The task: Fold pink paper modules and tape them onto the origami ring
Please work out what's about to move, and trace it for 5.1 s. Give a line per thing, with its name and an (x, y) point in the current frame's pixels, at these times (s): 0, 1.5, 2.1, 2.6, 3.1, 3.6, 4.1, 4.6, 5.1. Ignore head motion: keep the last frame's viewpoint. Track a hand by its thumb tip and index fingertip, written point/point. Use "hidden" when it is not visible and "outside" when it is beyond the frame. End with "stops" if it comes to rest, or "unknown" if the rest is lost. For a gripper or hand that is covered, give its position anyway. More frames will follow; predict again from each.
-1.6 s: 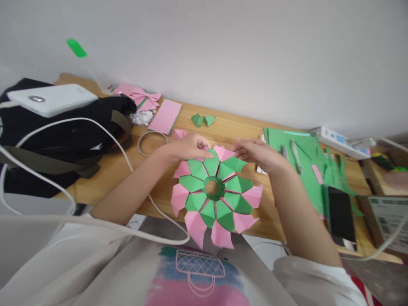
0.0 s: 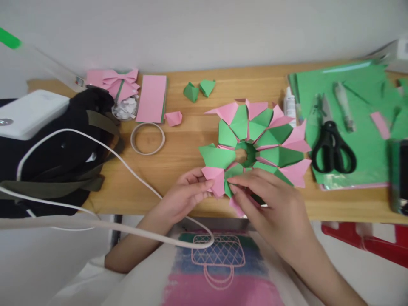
pink and green origami ring: (252, 155) (252, 151) (250, 152) (249, 153) (247, 153) (246, 154) (245, 154) (245, 154) (245, 147)
left hand: (218, 183)/(217, 178) (230, 174)/(228, 200) (227, 178)/(227, 205) (225, 178)/(226, 205) (225, 181)/(224, 210) (222, 181)/(223, 207) (222, 185)/(221, 209) (227, 183)/(222, 208) (224, 169)/(217, 201)
right hand: (238, 187)/(230, 187) (242, 195)/(237, 194) (242, 198)/(236, 194) (243, 199)/(240, 195) (243, 203)/(240, 194) (244, 201)/(241, 195) (244, 204)/(240, 199) (239, 198)/(236, 194) (232, 186)/(230, 186)

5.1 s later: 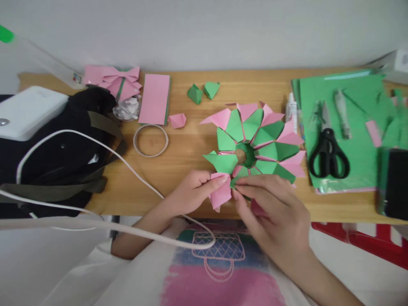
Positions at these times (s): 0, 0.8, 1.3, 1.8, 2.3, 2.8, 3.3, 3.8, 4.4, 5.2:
left hand: (229, 176)/(222, 205) (229, 176)/(222, 207) (231, 177)/(222, 208) (231, 178)/(224, 208) (233, 179)/(225, 207) (233, 181)/(225, 206) (228, 179)/(220, 208) (231, 181)/(222, 203) (226, 182)/(219, 209) (226, 184)/(212, 207)
right hand: (238, 192)/(236, 192) (240, 190)/(237, 192) (240, 191)/(241, 191) (242, 191)/(243, 192) (245, 192)/(245, 191) (245, 192)/(248, 191) (253, 194)/(257, 187) (243, 204)/(235, 196) (238, 191)/(231, 198) (227, 200)/(246, 204)

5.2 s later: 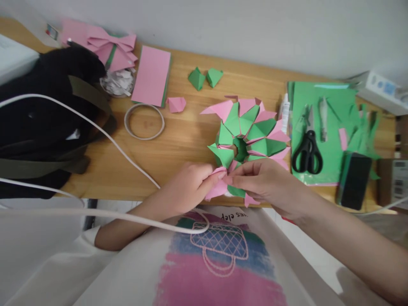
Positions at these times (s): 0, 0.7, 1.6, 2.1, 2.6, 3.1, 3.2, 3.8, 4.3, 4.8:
left hand: (225, 170)/(209, 192) (223, 176)/(204, 193) (219, 186)/(215, 196) (217, 178)/(205, 194) (216, 179)/(206, 193) (217, 180)/(216, 190) (216, 181)/(214, 190) (217, 182)/(204, 194) (219, 176)/(213, 196) (217, 174)/(212, 190)
right hand: (224, 185)/(242, 189) (217, 187)/(241, 199) (222, 184)/(221, 191) (219, 176)/(223, 194) (217, 173)/(223, 192) (210, 178)/(223, 194) (209, 181)/(220, 194) (214, 179)/(218, 192) (215, 184)/(220, 199) (224, 195)/(212, 193)

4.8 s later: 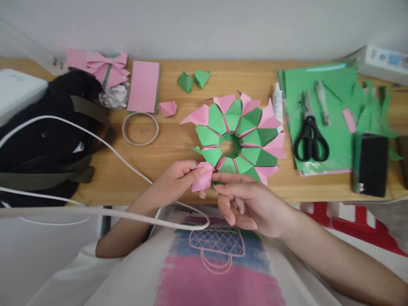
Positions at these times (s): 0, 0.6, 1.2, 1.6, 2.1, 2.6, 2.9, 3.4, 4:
left hand: (210, 169)/(208, 186) (211, 164)/(203, 177) (211, 164)/(208, 170) (206, 176)/(211, 168) (220, 169)/(224, 170) (216, 174)/(221, 175) (213, 174)/(220, 175) (213, 176)/(220, 174) (213, 174)/(217, 175)
right hand: (215, 187)/(205, 187) (244, 192)/(234, 187) (234, 181)/(236, 182) (238, 179)/(240, 180) (236, 183)/(236, 180) (232, 187)/(225, 185) (230, 189)/(225, 188) stops

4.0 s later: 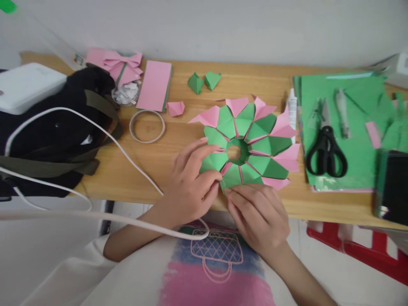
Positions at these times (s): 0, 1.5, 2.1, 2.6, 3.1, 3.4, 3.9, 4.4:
white tape roll: (147, 126) (146, 129) (201, 291) (224, 280) (228, 277) (225, 275) (239, 292) (220, 303)
left hand: (215, 179)/(219, 181) (149, 141)/(154, 144) unknown
right hand: (229, 197)/(227, 197) (227, 200)/(218, 193) unknown

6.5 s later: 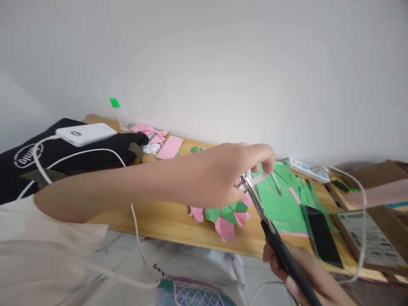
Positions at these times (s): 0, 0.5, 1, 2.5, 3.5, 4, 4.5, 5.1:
pink and green origami ring: (222, 209) (222, 209) (222, 209) (222, 209) (213, 183) stops
black-handled scissors: hidden (273, 239) (277, 211) (268, 202) stops
cut strip of white tape: hidden (252, 182) (178, 182) (215, 219) (217, 216) (211, 215) stops
left hand: (238, 187)/(270, 182) (239, 195)/(267, 187) (190, 179)/(194, 161) (211, 203)/(213, 210) (211, 214)/(211, 218) (210, 219)/(212, 219) (209, 220)/(213, 219) (210, 216)/(215, 219)

